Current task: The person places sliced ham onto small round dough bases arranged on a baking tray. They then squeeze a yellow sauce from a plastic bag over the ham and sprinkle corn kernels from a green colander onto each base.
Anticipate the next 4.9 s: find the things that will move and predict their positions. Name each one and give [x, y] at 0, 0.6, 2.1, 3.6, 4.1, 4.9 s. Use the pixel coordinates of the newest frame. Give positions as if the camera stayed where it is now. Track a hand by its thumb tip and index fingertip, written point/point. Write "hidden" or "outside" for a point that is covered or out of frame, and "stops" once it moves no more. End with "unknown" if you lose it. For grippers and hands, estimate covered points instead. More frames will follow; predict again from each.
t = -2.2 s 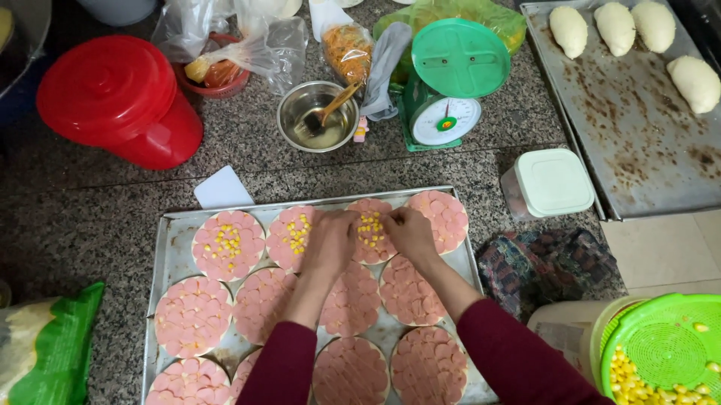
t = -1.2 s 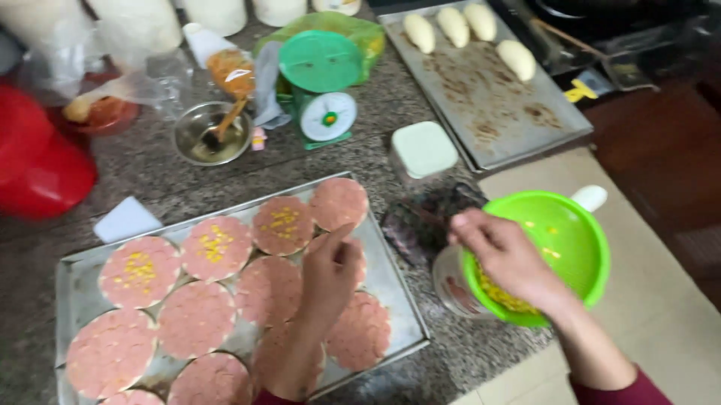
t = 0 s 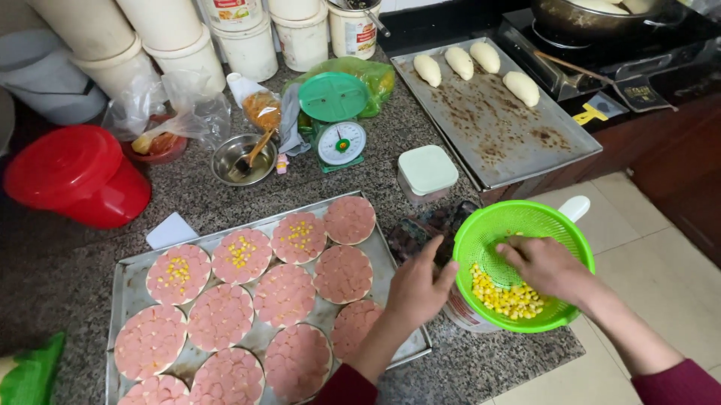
handful of corn kernels: [520, 254] [535, 261] [353, 229] [351, 218] stops
left hand: [460, 267]/[443, 241] [420, 263]/[423, 254] [349, 214]/[351, 216] [339, 227]/[345, 227] [332, 224]/[333, 219] [334, 221]/[338, 218]
right hand: [500, 245]/[507, 268] [510, 232]/[516, 261] [363, 216]/[360, 213] [364, 209]/[366, 216] [367, 214]/[361, 214] [357, 217]/[356, 215]

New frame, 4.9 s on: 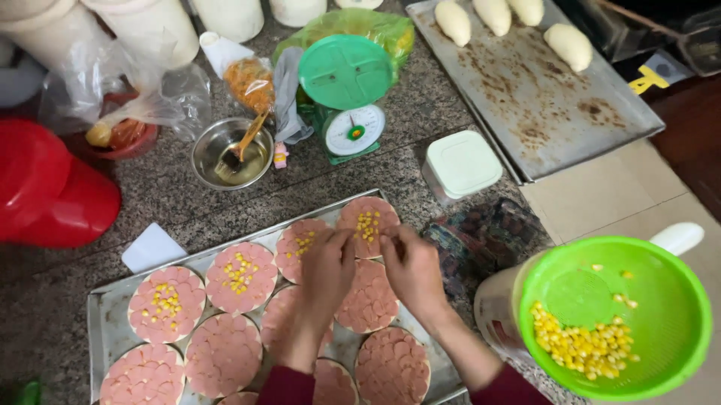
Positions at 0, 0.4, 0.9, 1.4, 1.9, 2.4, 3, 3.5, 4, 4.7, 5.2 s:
handful of corn kernels: hidden hidden [584, 359] [603, 316] [611, 297] [325, 401] [148, 381] [149, 380] [154, 376] [146, 379] [148, 372]
left hand: [353, 239]/[358, 233] [512, 319]/[480, 266] [516, 325]/[500, 278] [536, 335]/[495, 286] [511, 369]/[495, 330] outside [137, 384]/[145, 367] [154, 382]/[162, 373] [128, 366]/[148, 361] [131, 401]/[149, 383] outside/[156, 394]
right hand: [385, 238]/[382, 234] [578, 287]/[572, 289] [543, 368]/[548, 362] [571, 298]/[570, 313] [569, 267]/[567, 291] [330, 342]/[334, 346] [166, 363]/[175, 361] [164, 369]/[173, 355] [166, 347]/[166, 335] [174, 369]/[172, 359] [167, 341]/[170, 333]

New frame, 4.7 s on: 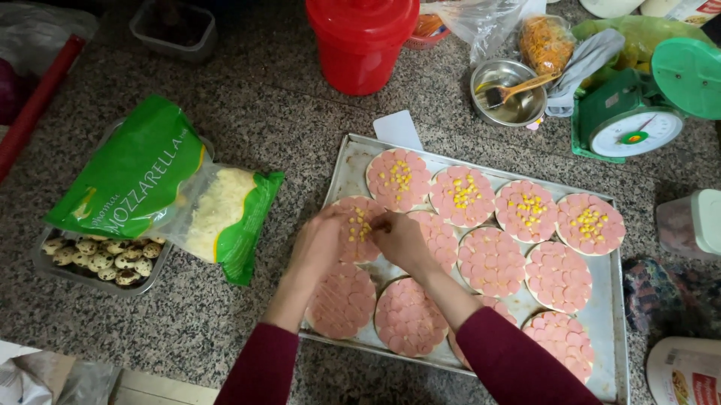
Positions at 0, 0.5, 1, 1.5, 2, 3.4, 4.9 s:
left hand: [341, 235]/[350, 231] [354, 249]/[360, 242] [356, 230]/[360, 221] [349, 216]/[353, 214] [343, 223]/[347, 217] outside outside/[720, 345]
right hand: [373, 233]/[368, 225] [369, 209]/[368, 205] [371, 214]/[365, 206] [359, 217]/[360, 210] [377, 217]/[373, 210] outside outside

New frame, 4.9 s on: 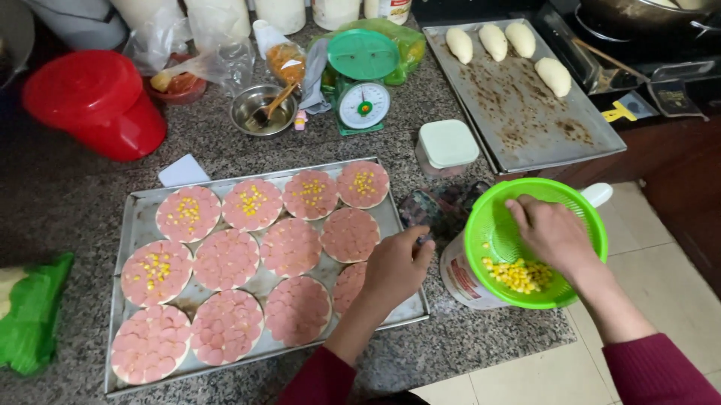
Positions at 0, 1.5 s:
handful of corn kernels: [532, 222] [267, 322]
left hand: [431, 242]/[428, 230] [263, 337]/[239, 318]
right hand: [507, 204]/[517, 222] [258, 296]/[257, 311]

